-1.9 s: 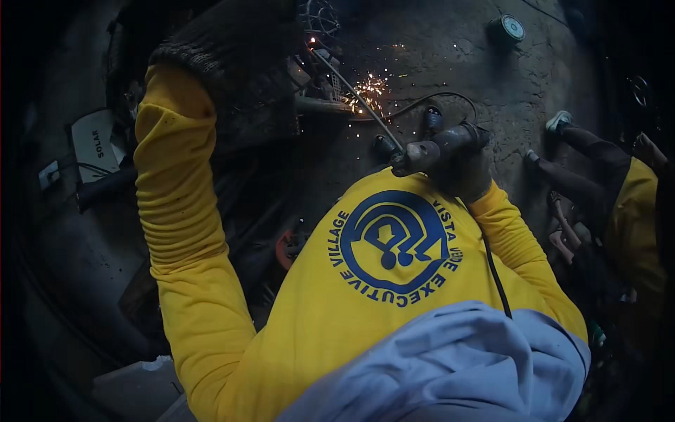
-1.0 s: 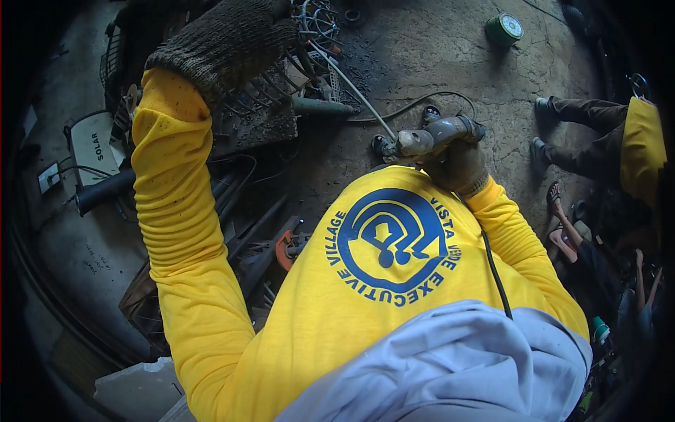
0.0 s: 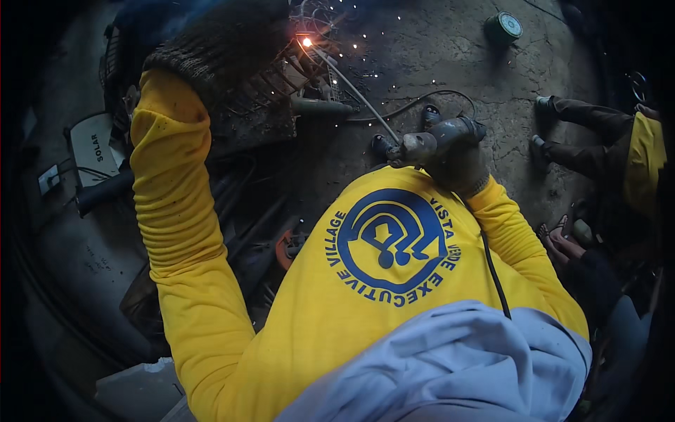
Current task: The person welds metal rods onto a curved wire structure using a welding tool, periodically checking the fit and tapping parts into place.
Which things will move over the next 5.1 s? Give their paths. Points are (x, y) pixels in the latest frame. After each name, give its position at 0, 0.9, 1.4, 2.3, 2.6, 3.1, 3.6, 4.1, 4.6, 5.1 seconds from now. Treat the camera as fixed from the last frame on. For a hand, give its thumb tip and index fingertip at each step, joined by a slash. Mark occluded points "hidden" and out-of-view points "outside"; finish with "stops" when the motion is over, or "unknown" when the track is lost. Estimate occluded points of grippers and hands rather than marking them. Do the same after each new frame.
welding electrode holder with electrode: (432, 141) (425, 137) (417, 144) (426, 141) (430, 141) (422, 110) (415, 85) (406, 79) (380, 65) (365, 82)
short thin metal rod: hidden hidden hidden hidden hidden hidden hidden (183, 77) (168, 98) (165, 102)
left hand: (287, 23)/(277, 17) (273, 18)/outside (246, 25)/outside (241, 23)/(246, 0) (248, 22)/(251, 4) (205, 11)/(206, 2) (201, 22)/(199, 18) (149, 100)/(148, 94) (155, 109)/(152, 101) (147, 111)/(143, 106)
right hand: (420, 158)/(423, 141) (420, 152)/(419, 133) (411, 158)/(411, 145) (422, 154)/(419, 136) (417, 153)/(419, 138) (387, 108)/(382, 86) (399, 107)/(386, 79) (394, 109)/(401, 83) (374, 101)/(353, 74) (359, 116)/(347, 94)

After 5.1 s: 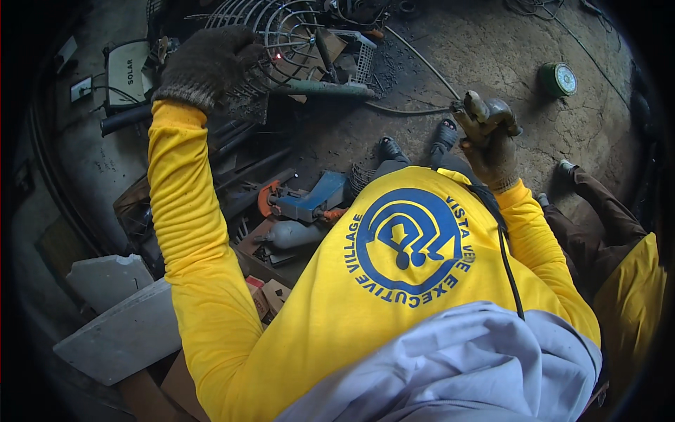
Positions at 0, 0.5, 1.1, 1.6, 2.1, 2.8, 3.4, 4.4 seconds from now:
welding electrode holder with electrode: (481, 116) (450, 124) (422, 138) (476, 131) (462, 127) (471, 111) (480, 95) (463, 101)
short thin metal rod: (281, 45) (312, 26) (325, 17) (313, 31) (296, 34) (314, 29) (302, 34) (300, 32)
left hand: (256, 47)/(248, 39) (290, 26)/(280, 16) (308, 14)/(298, 6) (289, 33)/(278, 27) (267, 36)/(260, 28) (295, 28)/(284, 21) (281, 34)/(270, 28) (285, 29)/(275, 22)
right hand: (464, 144)/(460, 117) (435, 147)/(444, 121) (404, 157)/(414, 137) (455, 142)/(459, 128) (444, 146)/(450, 125) (445, 133)/(451, 99) (459, 127)/(461, 95) (441, 137)/(439, 100)

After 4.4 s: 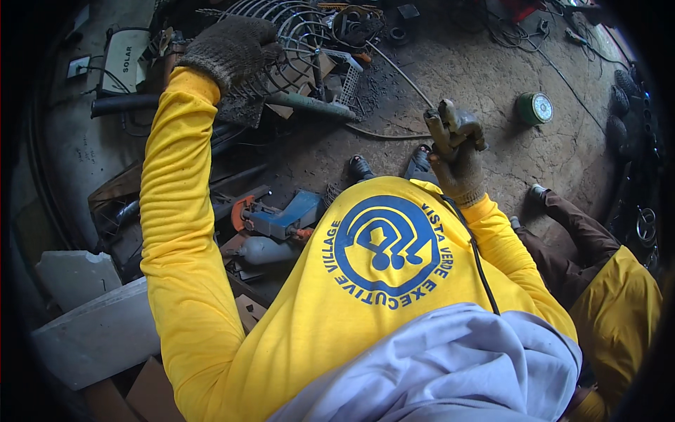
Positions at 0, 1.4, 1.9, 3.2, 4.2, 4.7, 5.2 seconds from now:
welding electrode holder with electrode: (452, 127) (461, 131) (462, 133) (243, 204) (161, 81) stops
left hand: (277, 46)/(268, 38) (274, 42)/(264, 36) (266, 45)/(254, 40) (317, 183)/(301, 167) (231, 94)/(208, 82) (231, 97)/(216, 85) (241, 94)/(221, 79)
right hand: (430, 163)/(429, 126) (438, 161)/(442, 133) (441, 162)/(450, 138) (282, 230)/(260, 187) (325, 80)/(344, 41) (330, 79)/(356, 36) (330, 74)/(350, 32)

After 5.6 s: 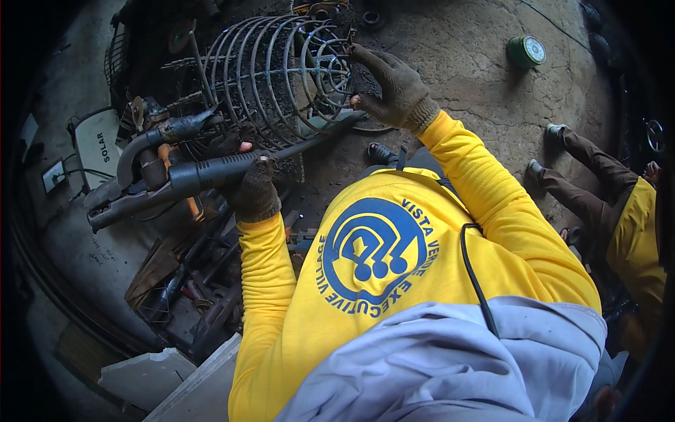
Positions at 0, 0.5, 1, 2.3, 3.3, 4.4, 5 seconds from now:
welding electrode holder with electrode: (160, 176) (160, 176) (164, 182) (148, 172) (151, 170) (146, 176) (152, 182)
curved wire cage: (274, 80) (273, 81) (274, 80) (269, 83) (268, 81) (267, 86) (257, 89)
left hand: (265, 155)/(230, 149) (255, 159)/(224, 148) (267, 156)/(237, 148) (236, 158)/(215, 143) (239, 157)/(200, 146) (231, 164)/(209, 156) (238, 167)/(221, 152)
right hand: (353, 99)/(354, 47) (353, 93)/(349, 45) (354, 93)/(345, 50) (344, 103)/(338, 51) (344, 97)/(338, 63) (356, 114)/(357, 62) (398, 110)/(398, 80)

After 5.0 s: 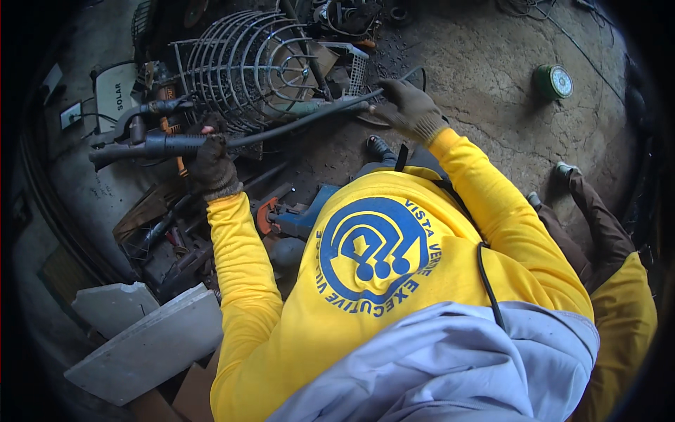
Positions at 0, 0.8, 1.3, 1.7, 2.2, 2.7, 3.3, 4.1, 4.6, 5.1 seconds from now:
welding electrode holder with electrode: (142, 140) (339, 42) (417, 48) (474, 17) (479, 40) (466, 132) (467, 143) (407, 162) (378, 172) (368, 181)
short thin metal rod: hidden (388, 8) (443, 42) (374, 94) (254, 116) (241, 98) (251, 90) stops
left hand: (211, 138)/(201, 123) (395, 107)/(387, 85) (437, 124)/(434, 101) (367, 154)/(364, 137) (223, 154)/(217, 140) (214, 106)/(216, 85) (224, 92)/(222, 74) (220, 97)/(215, 88) (221, 90)/(220, 80) (227, 91)/(230, 78)
right hand: (373, 108)/(384, 79) (389, 126)/(385, 74) (410, 112)/(408, 93) (462, 63)/(450, 51) (467, 85)/(460, 61) (420, 161)/(435, 140) (431, 174)/(444, 153) (398, 192)/(390, 165) (365, 197)/(370, 167) (353, 199)/(358, 179)

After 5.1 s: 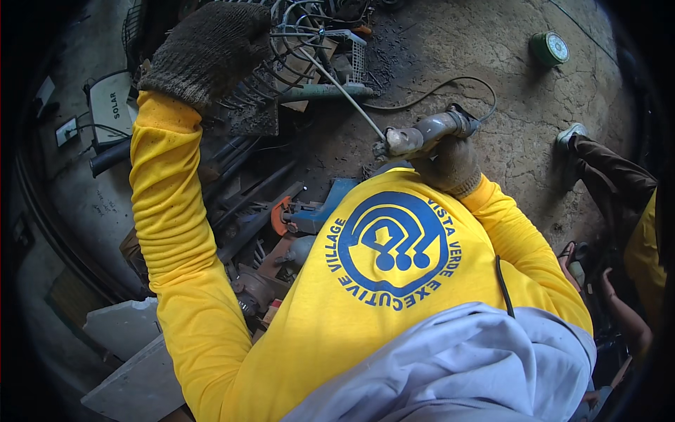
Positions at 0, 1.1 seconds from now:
left hand: (266, 31)/(265, 23) (271, 21)/(272, 6)

